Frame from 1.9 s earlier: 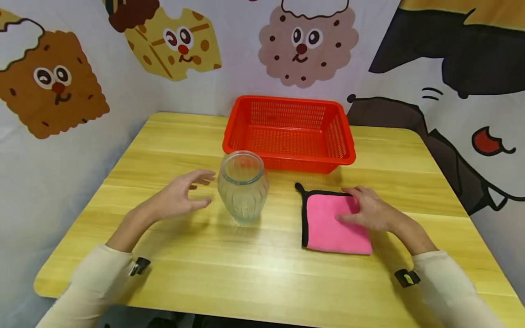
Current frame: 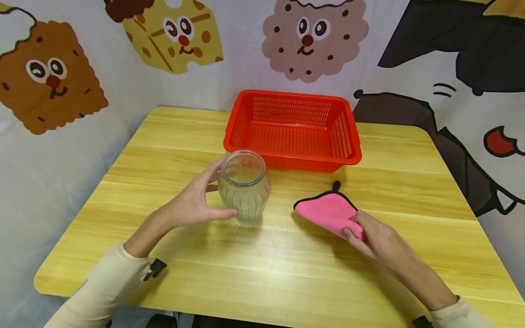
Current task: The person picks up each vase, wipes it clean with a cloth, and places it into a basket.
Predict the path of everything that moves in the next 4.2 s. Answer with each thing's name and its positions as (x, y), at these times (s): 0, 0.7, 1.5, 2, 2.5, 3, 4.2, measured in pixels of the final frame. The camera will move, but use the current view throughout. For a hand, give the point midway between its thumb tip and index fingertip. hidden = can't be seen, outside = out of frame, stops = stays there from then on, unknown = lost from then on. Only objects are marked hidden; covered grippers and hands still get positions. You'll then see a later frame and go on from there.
clear ribbed glass vase: (244, 189) (246, 188) (246, 186) (250, 186) (257, 187) (266, 185) (278, 185)
pink cloth with black trim: (331, 214) (327, 221) (329, 211) (336, 211) (332, 202) (324, 188) (310, 186)
left hand: (237, 185) (238, 183) (239, 182) (242, 182) (251, 182) (262, 180) (275, 181)
right hand: (350, 231) (332, 233) (340, 218) (354, 206) (351, 196) (339, 177) (311, 178)

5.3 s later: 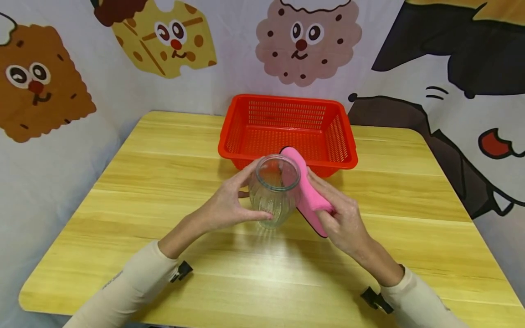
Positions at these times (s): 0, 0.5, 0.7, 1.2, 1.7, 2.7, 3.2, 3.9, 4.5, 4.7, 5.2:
pink cloth with black trim: (308, 191) (309, 195) (310, 197) (310, 200) (310, 202) (309, 205) (308, 205) (310, 207) stops
right hand: (316, 191) (319, 195) (320, 198) (320, 199) (319, 200) (318, 208) (316, 209) (316, 210) (311, 214) (310, 215) (301, 221)

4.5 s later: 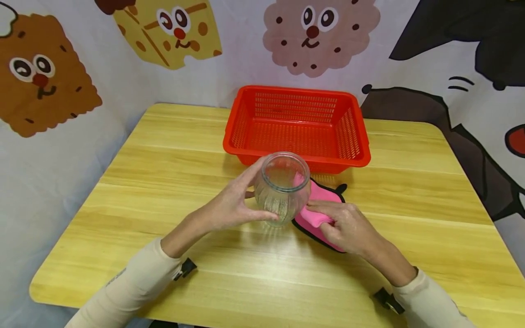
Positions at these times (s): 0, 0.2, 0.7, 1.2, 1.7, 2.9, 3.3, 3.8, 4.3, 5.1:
pink cloth with black trim: (318, 211) (318, 212) (319, 208) (319, 209) (322, 208) (314, 199) (316, 199) (317, 202) (319, 207) (318, 207)
right hand: (318, 215) (316, 215) (307, 221) (306, 225) (316, 216) (321, 201) (324, 203) (326, 206) (327, 209) (328, 210)

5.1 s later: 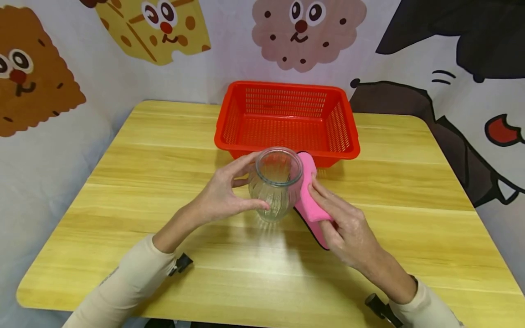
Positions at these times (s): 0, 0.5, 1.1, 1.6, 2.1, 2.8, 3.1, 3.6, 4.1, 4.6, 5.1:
pink cloth with black trim: (310, 200) (309, 206) (309, 210) (309, 213) (309, 214) (310, 214) (310, 212) (311, 212) (313, 211) stops
right hand: (320, 202) (320, 205) (320, 209) (318, 210) (317, 211) (313, 214) (311, 216) (309, 218) (307, 219) (305, 219) (300, 220)

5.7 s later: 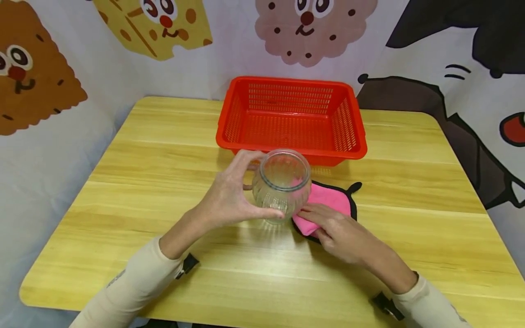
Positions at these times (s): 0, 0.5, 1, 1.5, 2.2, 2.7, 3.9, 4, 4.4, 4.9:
clear ribbed glass vase: (281, 186) (281, 187) (281, 185) (281, 181) (282, 178) (283, 178) stops
pink cloth with black trim: (322, 210) (338, 203) (320, 196) (316, 189) (317, 189) (318, 194) (317, 204) stops
left hand: (277, 188) (271, 180) (275, 179) (277, 176) (278, 176) stops
right hand: (308, 220) (356, 188) (324, 189) (326, 190) (325, 190) (327, 194) (326, 200) (326, 200) (324, 203) (322, 207)

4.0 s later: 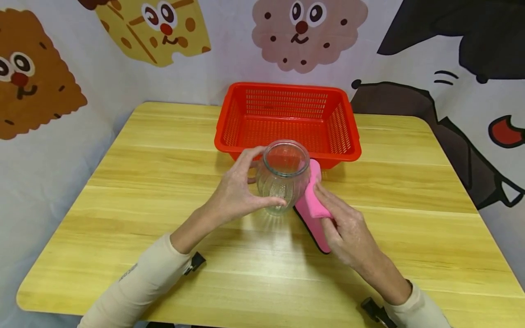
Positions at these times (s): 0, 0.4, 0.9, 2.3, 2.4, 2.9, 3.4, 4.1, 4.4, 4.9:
pink cloth with black trim: (313, 204) (313, 206) (313, 206) (315, 207) (316, 208) (319, 207) (322, 205) (325, 207) (324, 221) (318, 190)
left hand: (279, 177) (279, 176) (279, 177) (279, 176) (280, 176) (280, 177) (280, 177) (283, 177) (275, 166) (278, 169)
right hand: (322, 200) (321, 203) (318, 207) (311, 210) (311, 210) (307, 213) (303, 215) (308, 214) (334, 202) (323, 178)

